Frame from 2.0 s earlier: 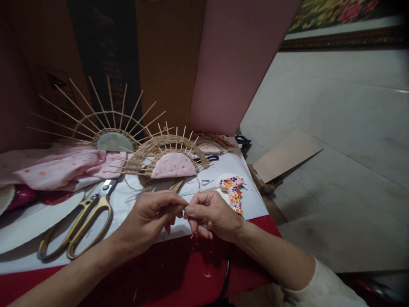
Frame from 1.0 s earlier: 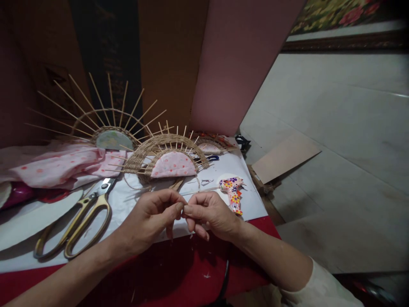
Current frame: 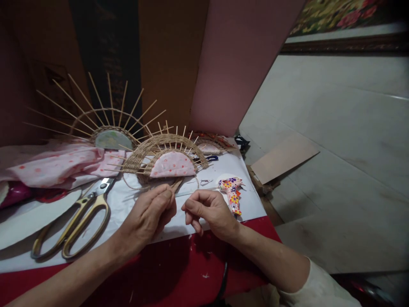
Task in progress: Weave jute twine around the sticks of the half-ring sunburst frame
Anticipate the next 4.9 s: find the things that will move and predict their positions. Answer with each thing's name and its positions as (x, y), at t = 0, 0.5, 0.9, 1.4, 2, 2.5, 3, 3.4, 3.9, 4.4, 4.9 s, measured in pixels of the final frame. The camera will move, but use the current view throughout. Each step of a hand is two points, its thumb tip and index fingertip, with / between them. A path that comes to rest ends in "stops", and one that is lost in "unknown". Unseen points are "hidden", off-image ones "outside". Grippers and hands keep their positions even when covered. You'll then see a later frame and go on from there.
thin strand of jute twine: (182, 207) (185, 206) (186, 209) (184, 197) (185, 204) (184, 202) (185, 204) (185, 202) (182, 205) (181, 199) (182, 201)
left hand: (173, 190)/(169, 212) (189, 205)/(181, 207) (188, 210)/(183, 217) (185, 193)/(179, 204) (185, 203)/(183, 209) (186, 201)/(183, 208) (186, 201)/(181, 208) (187, 200)/(180, 207) (189, 203)/(179, 210) (186, 194)/(175, 206) (186, 198)/(178, 206)
right hand: (187, 201)/(185, 211) (186, 203)/(188, 213) (185, 207)/(187, 210) (192, 197)/(187, 196) (188, 203)/(189, 205) (189, 203)/(189, 206) (188, 202)/(189, 204) (188, 204)/(187, 201) (183, 205)/(187, 206) (185, 206)/(186, 208) (184, 202)/(186, 202)

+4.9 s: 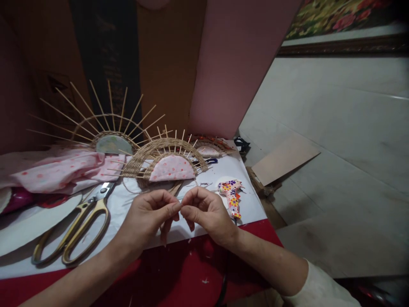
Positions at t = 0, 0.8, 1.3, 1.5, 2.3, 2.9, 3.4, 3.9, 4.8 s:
woven half-ring sunburst frame with pink fabric center: (167, 162) (167, 162) (167, 162) (167, 162) (180, 164) (196, 156) (199, 162) (198, 164) (207, 156)
thin strand of jute twine: (180, 206) (194, 187) (194, 186) (195, 186) hidden hidden hidden hidden hidden
left hand: (184, 203)/(177, 211) (163, 194)/(167, 201) (106, 171)/(104, 183) (120, 180)/(114, 180) (146, 176)/(146, 173) (123, 163)/(107, 145) (178, 169)/(177, 169) (174, 159)/(177, 163) (187, 173)/(188, 175)
right hand: (182, 207)/(185, 207) (192, 191)/(187, 205) (188, 198)/(191, 207) (196, 192)/(192, 212) (185, 184)/(180, 193) (199, 165)/(195, 166) (193, 176)/(183, 174) (191, 176)/(183, 176) (201, 166)/(194, 166)

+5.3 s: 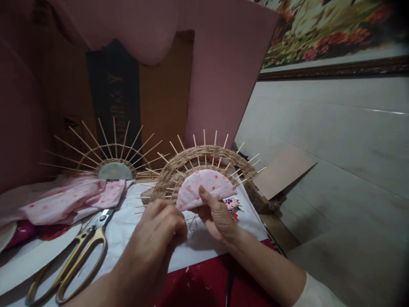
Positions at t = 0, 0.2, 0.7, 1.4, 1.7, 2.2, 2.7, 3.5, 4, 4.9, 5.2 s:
woven half-ring sunburst frame with pink fabric center: (201, 177) (200, 179) (212, 170) (211, 173) (211, 173) (211, 173) (207, 175) (202, 180) (207, 178) stops
thin strand of jute twine: hidden (157, 223) (155, 209) (161, 201) (160, 200) (154, 199) (147, 203) (152, 203) (152, 207) (145, 206) (147, 210)
left hand: (177, 228)/(182, 243) (191, 262)/(192, 282) (155, 206)/(150, 196) (162, 196)/(159, 205) (162, 197)/(160, 205) (152, 202)/(157, 200) (149, 200)/(149, 200) (151, 205)/(154, 208) (149, 208)/(153, 207) (142, 205)/(142, 202) (148, 205)/(145, 207)
right hand: (201, 186)/(198, 190) (202, 185)/(199, 186) (218, 178)/(213, 176) (220, 181)/(214, 179) (220, 181)/(214, 178) (219, 180)/(213, 179) (218, 180)/(212, 178) (211, 185)/(210, 183) (213, 183)/(213, 182) (214, 183)/(214, 180) (215, 183)/(214, 179)

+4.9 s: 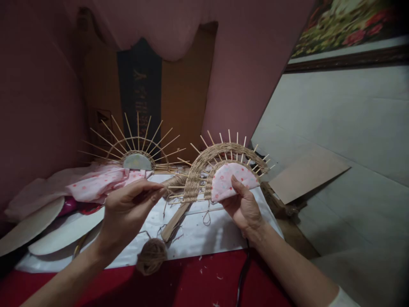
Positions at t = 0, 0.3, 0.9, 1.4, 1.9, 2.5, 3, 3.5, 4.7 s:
thin strand of jute twine: (166, 193) (167, 197) (168, 199) (168, 200) (168, 201) (172, 203) (171, 201) (175, 206) (169, 202)
left hand: (163, 192)/(163, 189) (168, 192)/(165, 195) (173, 195)/(167, 204) (171, 195)/(165, 205) (167, 197)/(166, 204) (168, 206)/(170, 203) (170, 201)/(170, 202) (181, 207)/(180, 206) (171, 200)/(170, 201)
right hand: (232, 177)/(230, 175) (232, 178)/(230, 174) (231, 179)/(231, 176) (231, 180)/(231, 177) (231, 179)/(230, 176) (232, 178)/(230, 177) (230, 179)/(229, 176) (228, 182)/(225, 179) (226, 183)/(225, 181)

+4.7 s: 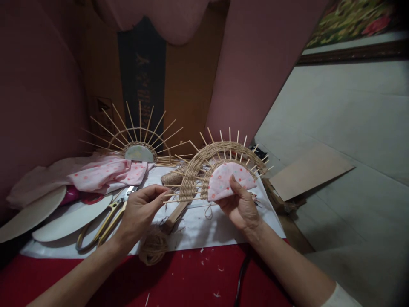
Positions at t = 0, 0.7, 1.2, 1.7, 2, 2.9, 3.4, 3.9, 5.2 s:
thin strand of jute twine: (171, 195) (171, 199) (171, 198) (171, 197) (170, 196) (180, 203) (178, 202) (176, 201) (174, 199)
left hand: (173, 193)/(172, 194) (174, 197)/(173, 198) (168, 199)/(169, 200) (166, 199)/(168, 201) (164, 199)/(167, 199) (173, 208)/(182, 206) (172, 208)/(178, 206) (170, 206)/(177, 204) (169, 205)/(174, 201)

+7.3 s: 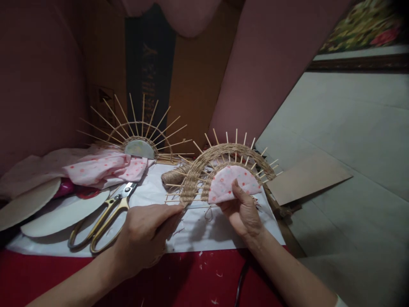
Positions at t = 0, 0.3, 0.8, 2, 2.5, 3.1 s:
thin strand of jute twine: (183, 206) (184, 207) (178, 215) (170, 201) (173, 198) (173, 202)
left hand: (179, 216)/(184, 213) (179, 216)/(185, 214) (176, 222)/(177, 232) (172, 198)/(164, 191) (176, 199)/(177, 199) (179, 205)/(177, 209)
right hand: (233, 181)/(232, 177) (232, 182)/(231, 179) (231, 183)/(231, 181) (242, 183)/(235, 181) (238, 183)/(231, 181) (233, 184)/(228, 181)

